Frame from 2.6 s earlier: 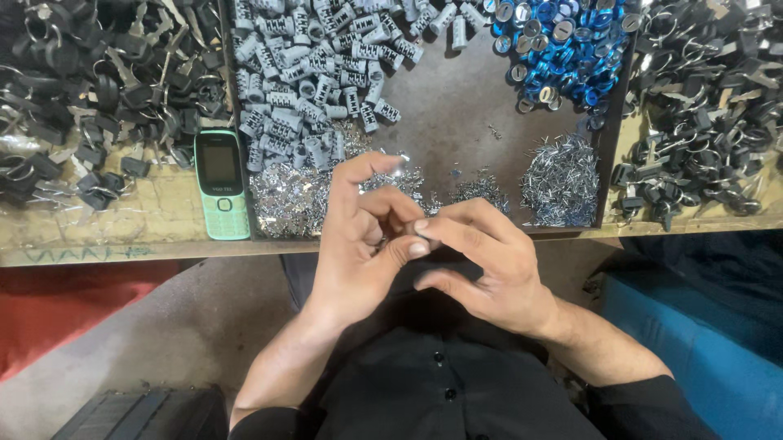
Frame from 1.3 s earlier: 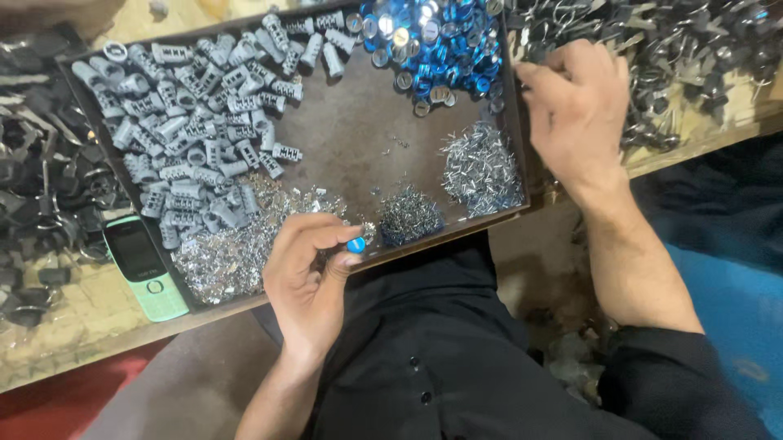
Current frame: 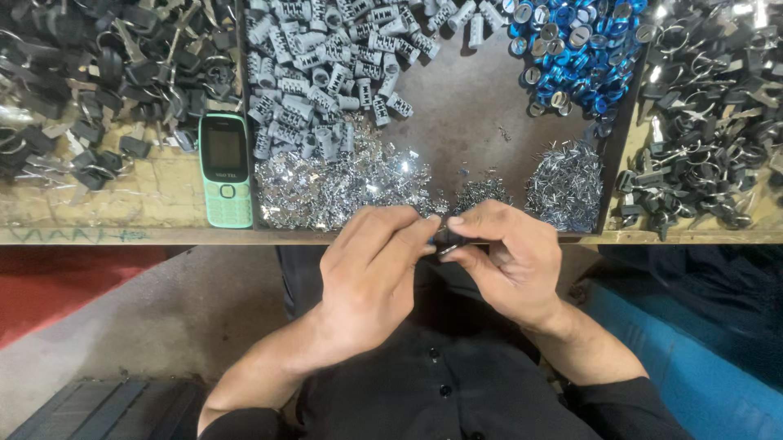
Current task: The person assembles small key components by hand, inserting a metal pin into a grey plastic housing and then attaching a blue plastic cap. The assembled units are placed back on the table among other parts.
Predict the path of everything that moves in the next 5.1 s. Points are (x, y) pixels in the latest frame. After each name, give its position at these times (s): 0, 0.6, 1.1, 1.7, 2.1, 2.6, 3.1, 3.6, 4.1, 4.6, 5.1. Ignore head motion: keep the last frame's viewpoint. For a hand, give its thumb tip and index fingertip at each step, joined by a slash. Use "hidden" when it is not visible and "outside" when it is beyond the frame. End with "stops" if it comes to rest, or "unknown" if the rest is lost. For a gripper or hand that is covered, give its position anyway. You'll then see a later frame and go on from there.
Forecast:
grey lock cylinder with blue cap: (434, 238) (399, 230) (438, 262) (419, 255) (438, 265) (449, 75) stops
black-headed keys on a ring: (449, 240) (461, 224) (499, 229) (449, 250) (465, 169) (486, 61) stops
left hand: (422, 245)/(433, 218) (404, 241)/(400, 219) (429, 258)/(448, 251) (435, 260)/(433, 240) (441, 272)/(443, 248) (350, 201)/(341, 185) (389, 249)/(383, 240) (426, 255)/(422, 253) (414, 250)/(403, 249) (429, 243)/(423, 246) (440, 254)/(433, 254)
right hand: (443, 247)/(454, 222) (462, 232)/(444, 197) (429, 282)/(450, 238) (461, 264)/(450, 223) (423, 287)/(415, 199) (421, 131)/(408, 129) (407, 242)/(407, 236) (455, 235)/(462, 210) (482, 163)/(468, 155) (456, 233)/(454, 232) (461, 251)/(458, 246)

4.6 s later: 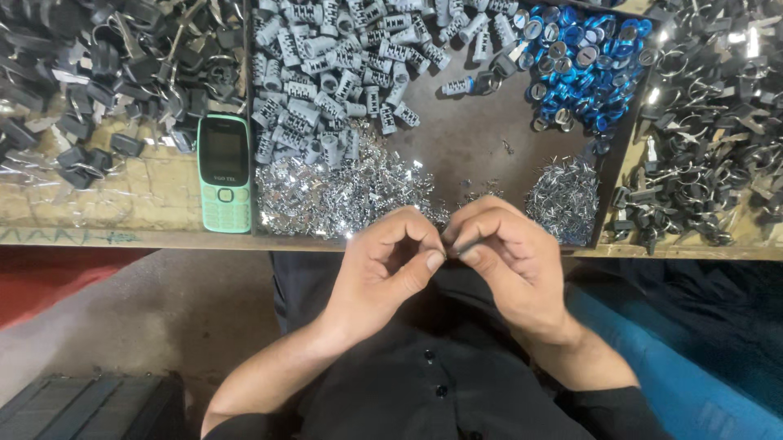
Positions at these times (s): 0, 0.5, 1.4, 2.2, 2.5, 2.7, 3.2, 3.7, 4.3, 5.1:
small metal pin: hidden hidden hidden hidden (598, 195) (588, 208) (484, 262) (479, 261) (472, 262) hidden
left hand: (437, 259)/(430, 262) (448, 269)/(440, 269) (447, 277)/(439, 277) (454, 256)/(451, 257) (463, 262)/(456, 263) (480, 270)/(471, 272) (470, 254)/(473, 261) (466, 258)/(470, 259) (465, 261)/(460, 261) (398, 233)/(394, 236)
right hand: (465, 249)/(463, 248) (469, 267)/(465, 262) (466, 278)/(465, 269) (599, 210)/(606, 199) (610, 196)/(611, 193) (603, 206)/(595, 208) (486, 262)/(502, 259) (477, 260)/(495, 256) (474, 262)/(487, 254) (433, 172)/(415, 134)

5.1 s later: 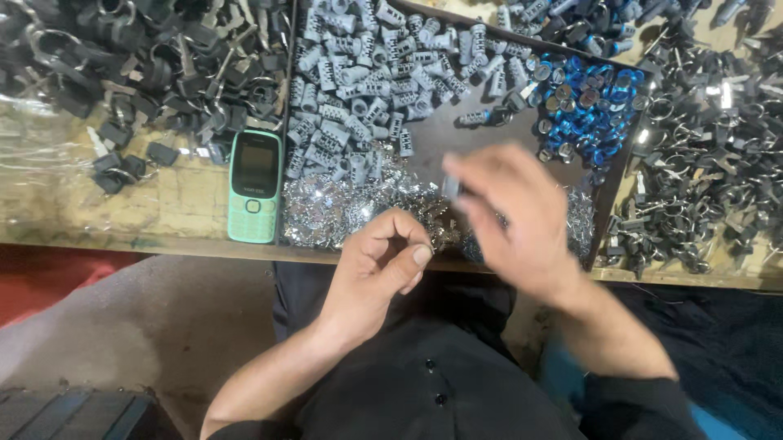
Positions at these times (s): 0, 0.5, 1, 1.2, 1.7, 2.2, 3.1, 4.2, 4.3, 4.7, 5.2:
grey lock cylinder with blue cap: (473, 117) (473, 117) (473, 117) (473, 117) (473, 117) (473, 117) (473, 117) (473, 117) (473, 117) (506, 126) hidden
black-headed keys on a ring: (509, 108) (509, 108) (509, 108) (509, 108) (509, 108) (509, 108) (509, 108) (509, 108) (509, 108) (508, 149) (467, 282)
grey slotted housing: (450, 186) (474, 266) (476, 286) (476, 287) (474, 272) hidden hidden (452, 265) (448, 261) (429, 250) (441, 274)
blue plastic cap: hidden hidden hidden hidden hidden hidden (515, 228) (457, 261) (453, 259) (434, 248) (450, 274)
left hand: (426, 249)/(421, 252) (459, 266)/(451, 271) (467, 287)/(446, 283) (467, 287)/(444, 286) (461, 294)/(479, 282) (446, 266)/(448, 264) (466, 281)/(467, 273) (455, 264)/(457, 250) (449, 264)/(449, 251) (427, 251)/(433, 241) (450, 275)/(455, 258)
right hand: (461, 195)/(450, 161) (471, 266)/(484, 250) (480, 275)/(492, 272) (479, 279)/(491, 274) (464, 273)/(489, 269) (550, 153)/(564, 142) (530, 231)/(535, 208) (462, 281)/(474, 247) (509, 212)/(523, 176) (516, 167)/(526, 142) (489, 289)/(484, 280)

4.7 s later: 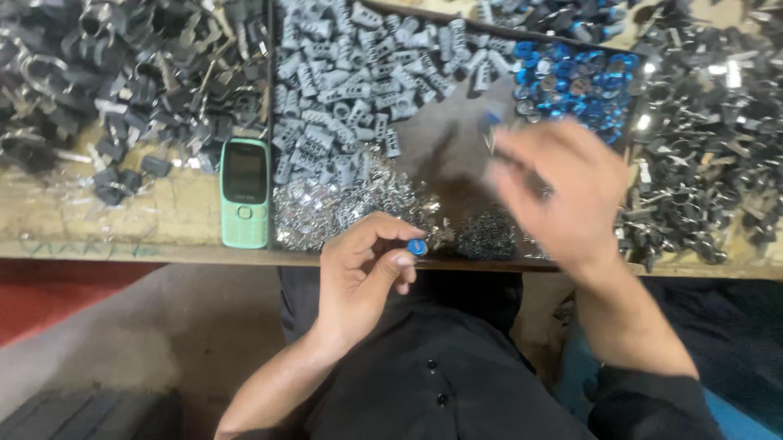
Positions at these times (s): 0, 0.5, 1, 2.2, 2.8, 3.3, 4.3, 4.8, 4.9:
black-headed keys on a ring: (494, 144) (462, 283) (471, 282) (509, 258) (493, 258) (470, 275) hidden hidden hidden
grey slotted housing: (412, 249) (422, 273) (455, 290) (454, 288) (451, 297) (441, 278) hidden hidden hidden
blue plastic cap: (417, 247) (432, 273) (461, 290) (462, 290) (460, 301) (452, 285) hidden hidden hidden
left hand: (410, 251)/(417, 240) (433, 274)/(436, 257) (451, 292)/(466, 273) (449, 282)/(460, 281) (443, 292)/(461, 291) (446, 286)/(450, 273) (406, 249)/(395, 225) (381, 233)/(377, 226) (384, 233)/(379, 226)
right hand: (496, 162)/(503, 135) (472, 287)/(465, 277) (480, 290)/(475, 250) (453, 302)/(471, 270) (444, 322)/(459, 281) (477, 296)/(474, 258) (505, 228)/(490, 204) (445, 193)/(429, 185) (435, 191)/(432, 181)

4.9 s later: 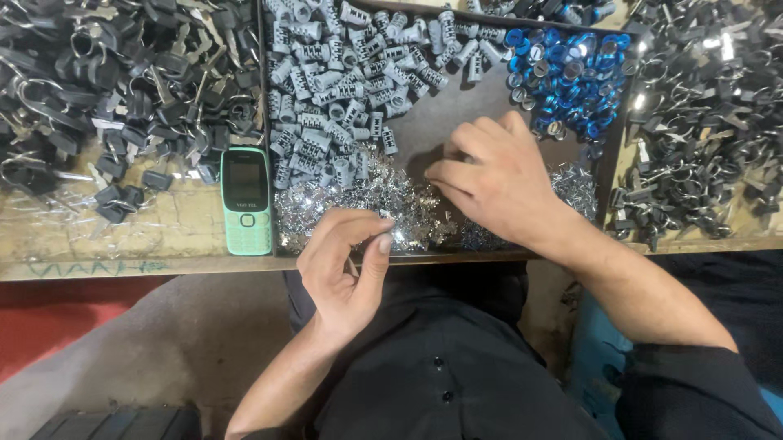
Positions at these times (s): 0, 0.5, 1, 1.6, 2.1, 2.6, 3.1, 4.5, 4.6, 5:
left hand: (388, 230)/(383, 223) (394, 234)/(392, 224) (431, 268)/(430, 258) (471, 285)/(471, 286) (443, 258)/(438, 256) (453, 256)/(444, 255) (474, 244)/(470, 248) (474, 238)/(470, 245) (470, 238)/(469, 242) (482, 247)/(478, 251)
right hand: (436, 185)/(432, 175) (450, 173)/(437, 166) (443, 256)/(445, 256) (473, 290)/(489, 284) (508, 175)/(514, 165) (519, 165)/(519, 158) (485, 248)/(494, 241) (584, 208)/(589, 200) (594, 207)/(599, 197) (611, 200)/(609, 206)

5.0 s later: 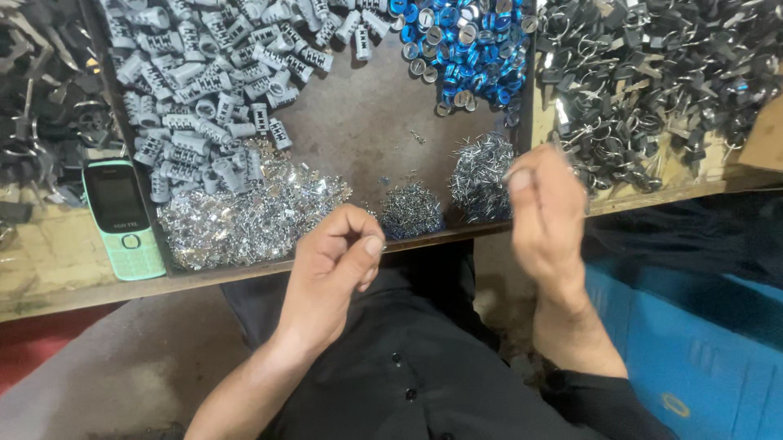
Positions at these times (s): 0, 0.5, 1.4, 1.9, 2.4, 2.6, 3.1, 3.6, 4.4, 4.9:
grey slotted housing: (279, 134) (279, 134) (279, 134) (279, 134) (356, 157) (363, 219) (373, 245) (378, 248) (363, 245) (354, 244)
small metal pin: (507, 175) (386, 251) (385, 252) hidden hidden hidden hidden hidden hidden hidden
left hand: (379, 239)/(378, 244) (371, 243)/(374, 251) (371, 252)/(371, 254) (319, 248)/(321, 255) (287, 240)/(290, 249) (313, 237)/(313, 247) (336, 252)/(333, 256) (355, 252)/(343, 259) (314, 236)/(316, 230) (345, 254)/(333, 249)
right hand: (512, 171)/(510, 177) (387, 250)/(399, 243) (387, 252)/(399, 241) (346, 152)/(351, 127) (328, 176)/(313, 153) (353, 231)/(343, 208) (363, 250)/(354, 235) (367, 249)/(368, 235) (405, 71)/(396, 55) (364, 243)/(358, 210)

